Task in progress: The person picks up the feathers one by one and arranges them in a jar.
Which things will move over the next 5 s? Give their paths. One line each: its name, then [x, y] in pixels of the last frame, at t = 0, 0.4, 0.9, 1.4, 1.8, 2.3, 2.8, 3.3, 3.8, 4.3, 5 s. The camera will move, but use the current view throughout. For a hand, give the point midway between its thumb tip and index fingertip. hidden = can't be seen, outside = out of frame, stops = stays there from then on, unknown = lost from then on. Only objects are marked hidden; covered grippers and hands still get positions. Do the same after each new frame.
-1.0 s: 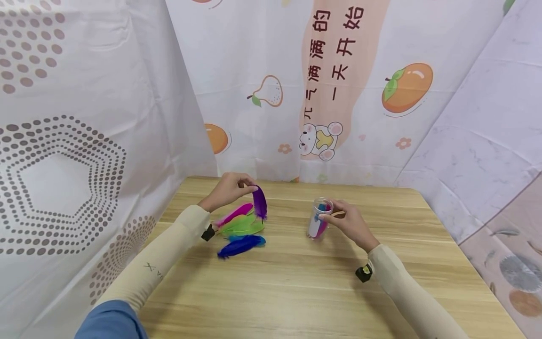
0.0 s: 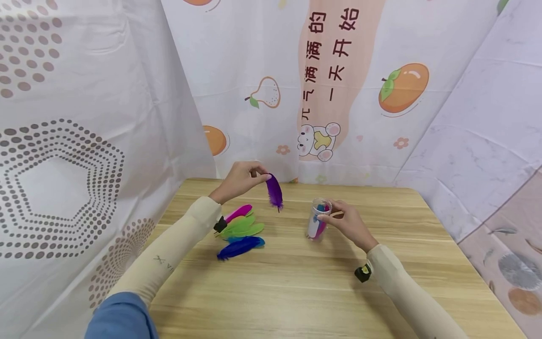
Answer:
purple feather: [274, 191] [286, 187] [299, 184] [310, 180] [316, 188] [320, 199] [320, 209] [319, 214] stops
left hand: [268, 177] [280, 173] [292, 169] [304, 166] [311, 174] [318, 184] [321, 199] [324, 206] [319, 200] [304, 198] [283, 209]

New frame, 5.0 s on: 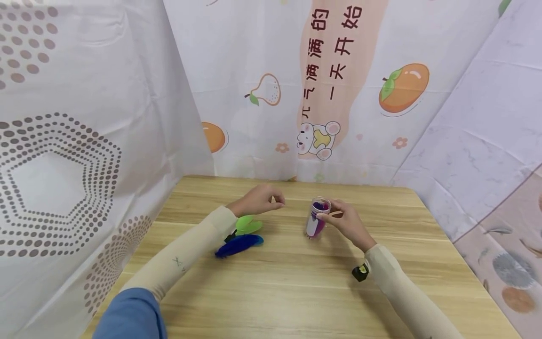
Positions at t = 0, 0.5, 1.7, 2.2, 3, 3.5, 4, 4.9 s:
dark blue feather: [237, 246] [237, 246] [237, 246] [237, 246] [236, 248] [236, 245] [237, 237] [253, 226]
left hand: [282, 208] [270, 219] [248, 241] [245, 244] [244, 243] [244, 237] [246, 228] [250, 214]

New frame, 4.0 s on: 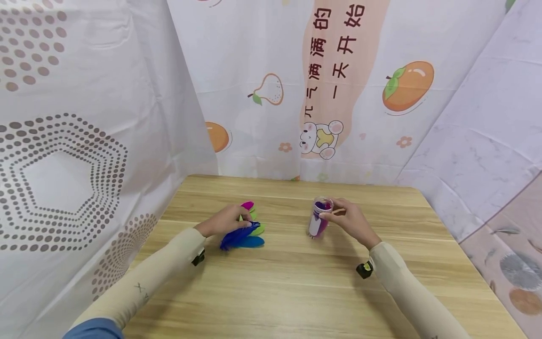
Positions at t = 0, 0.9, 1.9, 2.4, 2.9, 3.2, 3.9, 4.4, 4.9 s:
dark blue feather: [239, 234] [253, 224] [265, 210] [274, 202] [285, 194] [292, 189] [312, 185] [321, 192] [321, 199]
left hand: [248, 227] [253, 213] [264, 201] [271, 192] [281, 185] [289, 178] [309, 173] [320, 181] [320, 191]

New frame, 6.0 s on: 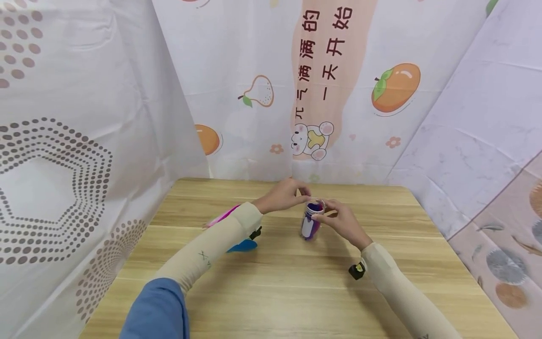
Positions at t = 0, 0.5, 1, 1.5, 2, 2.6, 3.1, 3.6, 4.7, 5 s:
light blue feather: [240, 247] [240, 247] [240, 247] [240, 247] [240, 247] [240, 247] [241, 247] [237, 248] [241, 235] [243, 229]
left hand: [310, 200] [290, 201] [272, 216] [254, 229] [249, 238] [247, 244] [246, 248] [245, 246] [243, 226] [245, 220]

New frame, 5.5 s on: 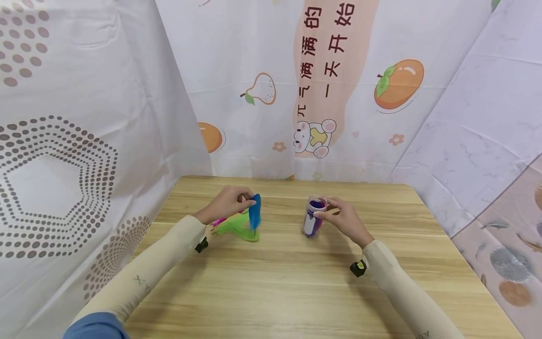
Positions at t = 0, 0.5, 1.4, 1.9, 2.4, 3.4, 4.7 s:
light blue feather: [255, 212] [264, 206] [289, 192] [303, 183] [311, 184] [316, 203] [313, 211]
left hand: [253, 204] [263, 197] [287, 184] [299, 175] [307, 176] [316, 198] [294, 203]

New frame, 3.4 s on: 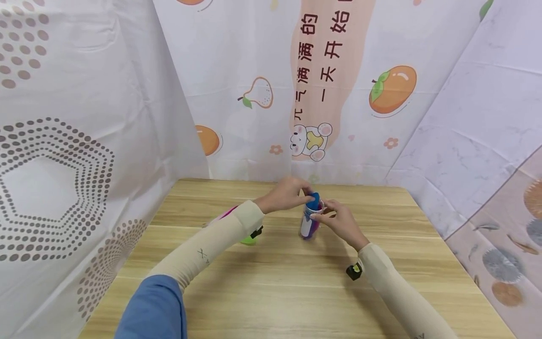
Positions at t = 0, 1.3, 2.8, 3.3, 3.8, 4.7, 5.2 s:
left hand: [313, 200] [291, 205] [252, 236] [248, 243] [243, 247] [245, 237] [246, 229]

